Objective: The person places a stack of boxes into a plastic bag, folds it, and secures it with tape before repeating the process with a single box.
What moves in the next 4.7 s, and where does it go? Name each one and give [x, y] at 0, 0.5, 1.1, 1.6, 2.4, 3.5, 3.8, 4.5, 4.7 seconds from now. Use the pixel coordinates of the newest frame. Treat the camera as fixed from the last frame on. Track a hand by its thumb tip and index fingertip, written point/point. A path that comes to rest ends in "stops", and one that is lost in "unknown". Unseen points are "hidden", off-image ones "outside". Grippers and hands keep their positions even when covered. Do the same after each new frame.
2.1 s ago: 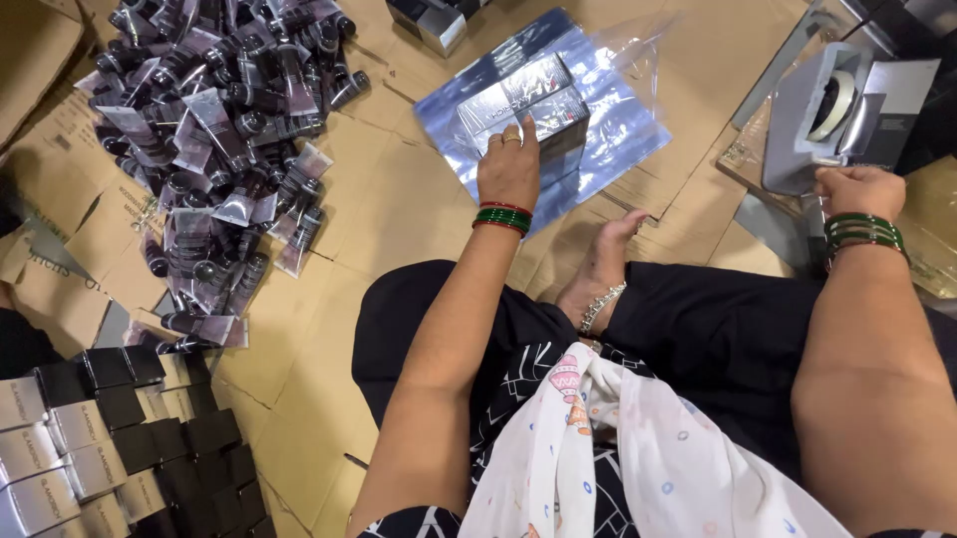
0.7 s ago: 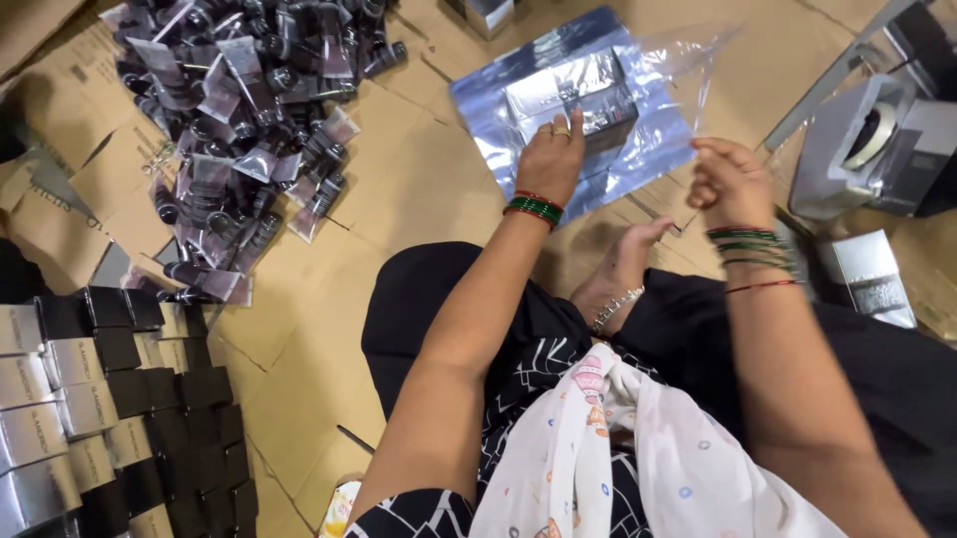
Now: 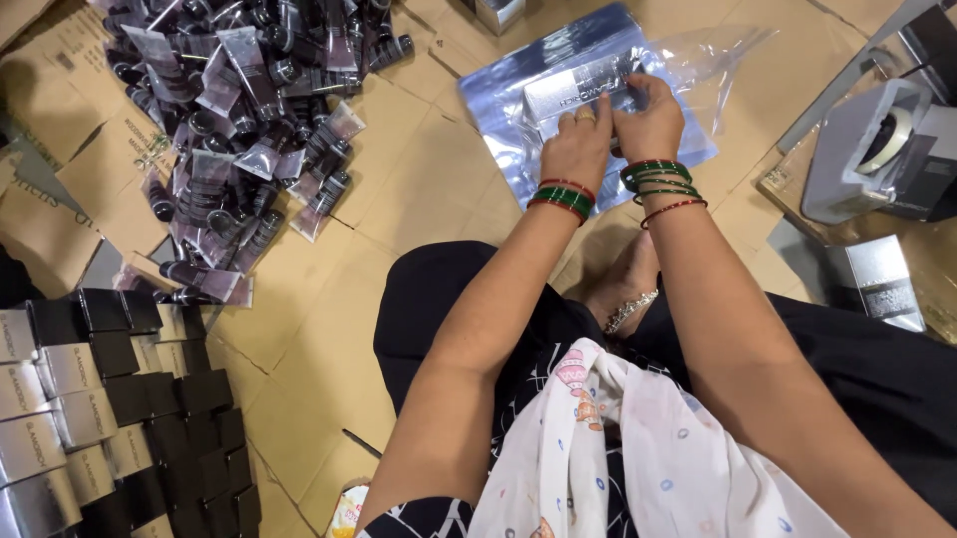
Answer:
black and silver boxes in clear plastic bag: [586, 96] [591, 94] [593, 102] [608, 119] [599, 176] [578, 189] [568, 190] [604, 188] [602, 189]
left hand: [595, 133]/[600, 97] [596, 126]/[602, 91] [601, 144]/[601, 100] [631, 171]/[615, 50] [573, 226]/[538, 161] [569, 222]/[531, 171] [566, 221]/[528, 164] [583, 235]/[519, 154] [582, 238]/[524, 152]
right hand: [611, 106]/[631, 81] [628, 130]/[644, 114] [614, 149]/[630, 151] [582, 228]/[594, 216] [626, 223]/[675, 144] [544, 147]/[540, 139] [545, 134]/[543, 130] [647, 232]/[685, 174] [633, 233]/[640, 184]

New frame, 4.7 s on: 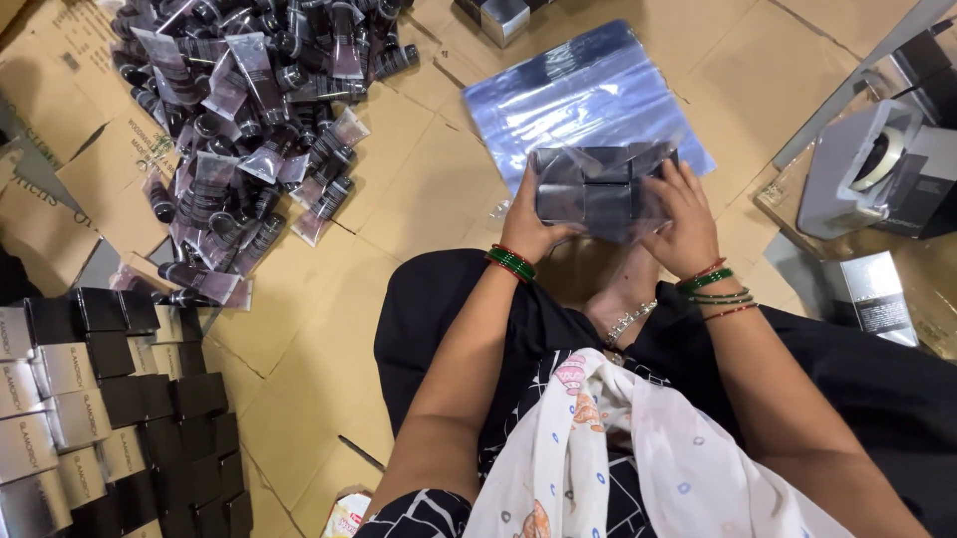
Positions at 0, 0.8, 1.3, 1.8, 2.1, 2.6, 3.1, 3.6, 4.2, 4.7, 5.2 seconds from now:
left hand: [585, 234]/[529, 150] [583, 221]/[555, 150] [604, 219]/[613, 170] [606, 187]/[613, 178] [605, 180]/[608, 177] [605, 160]/[607, 160] [608, 189]/[603, 150] [592, 209]/[551, 100] [582, 176]/[577, 122] [581, 171]/[594, 152] [605, 222]/[613, 175]
right hand: [634, 230]/[642, 181] [633, 246]/[627, 177] [632, 249]/[642, 195] [639, 223]/[645, 154] [641, 208]/[643, 170] [649, 180]/[645, 165] [636, 180]/[642, 169] [632, 175]/[641, 166] [637, 176]/[727, 73] [637, 171]/[638, 145] [629, 172]/[627, 158]

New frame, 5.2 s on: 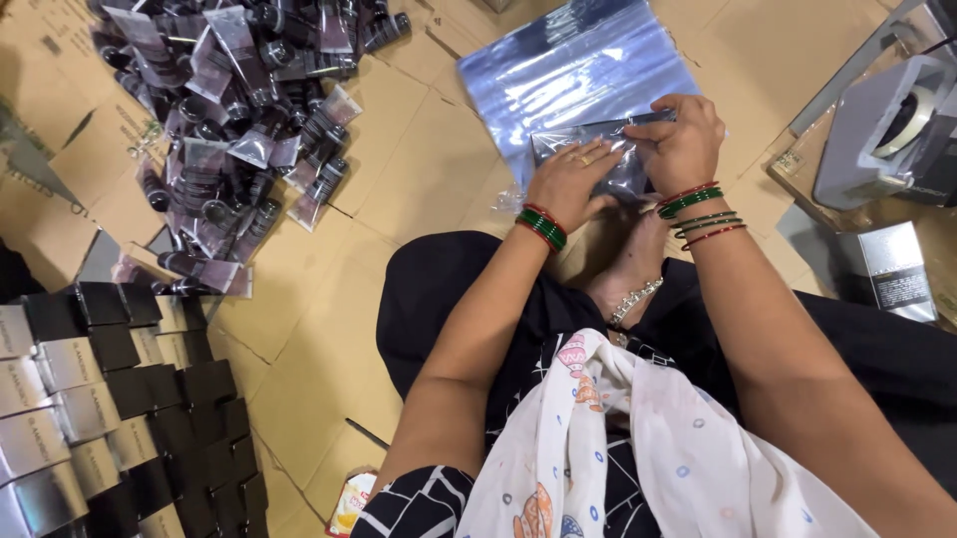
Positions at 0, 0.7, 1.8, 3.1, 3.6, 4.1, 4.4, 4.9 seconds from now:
black and silver boxes in clear plastic bag: [604, 155] [595, 134] [586, 136] stops
left hand: [610, 202]/[617, 151] [591, 172]/[602, 156] stops
right hand: [634, 147]/[631, 133] [631, 164]/[623, 156] [927, 151]/[948, 151] [917, 158]/[956, 118] [928, 166]/outside [932, 178]/[951, 124] [904, 189]/[906, 136] [891, 215]/[881, 176]

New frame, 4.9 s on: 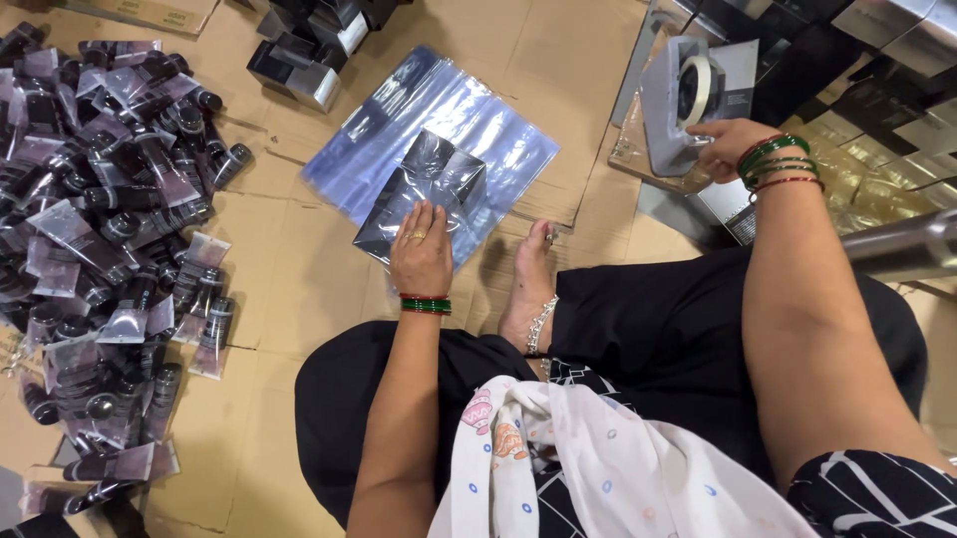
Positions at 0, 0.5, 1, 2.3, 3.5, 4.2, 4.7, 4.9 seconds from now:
right hand: [705, 163]/[687, 132] [692, 154]/[705, 153] [690, 156]/[693, 162] [696, 143]/[701, 145] [697, 145]/[693, 126] [694, 146]/[692, 116] [479, 159]/[464, 138] [429, 153]/[422, 130]

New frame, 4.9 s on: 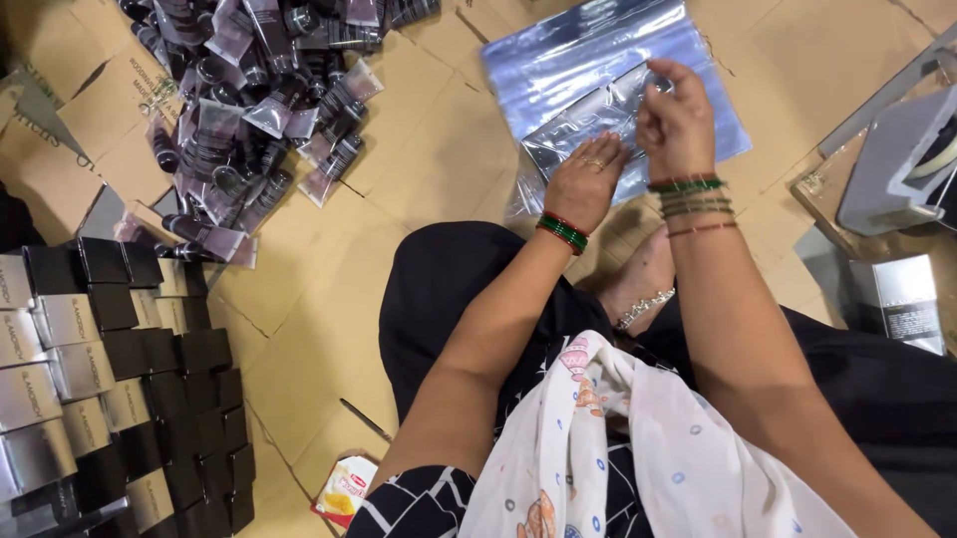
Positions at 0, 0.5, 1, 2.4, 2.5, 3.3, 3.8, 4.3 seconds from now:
black and silver boxes in clear plastic bag: [603, 127] [609, 127] [614, 127] stops
left hand: [614, 167]/[622, 147] [619, 165]/[627, 146] [619, 167]/[642, 141] stops
right hand: [651, 93]/[656, 66] [646, 157]/[668, 138] [645, 161]/[670, 145] [689, 184]/[666, 184] [674, 180]/[660, 175] [642, 190]/[653, 181] [658, 204]/[658, 193] [692, 192]/[663, 195]

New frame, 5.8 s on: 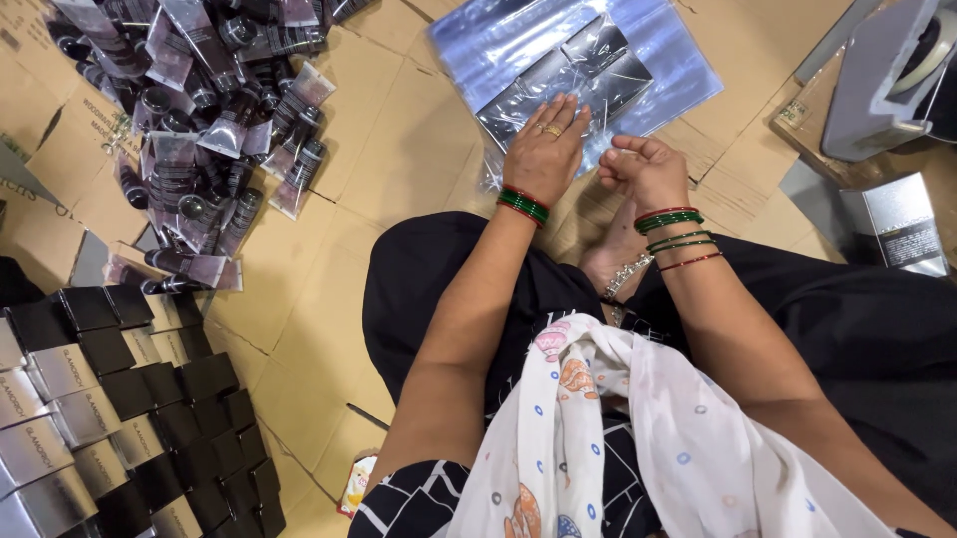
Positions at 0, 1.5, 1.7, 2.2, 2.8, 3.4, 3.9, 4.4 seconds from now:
black and silver boxes in clear plastic bag: [564, 93] [576, 128] [594, 141] [595, 156] [598, 172] [600, 164] [600, 152] [614, 154]
left hand: [577, 138]/[586, 107] [599, 184]/[591, 85] [646, 184]/[692, 153] [534, 89]/[536, 64] [563, 128]/[517, 65] [584, 125]/[537, 77] [574, 106]/[574, 82] [590, 121]/[604, 84]
right hand: [613, 150]/[615, 141] [622, 195]/[655, 159] [636, 206]/[703, 143] [591, 233]/[622, 169] [586, 242]/[611, 187] [586, 236]/[612, 182] [592, 227]/[620, 164] [596, 225]/[617, 162]

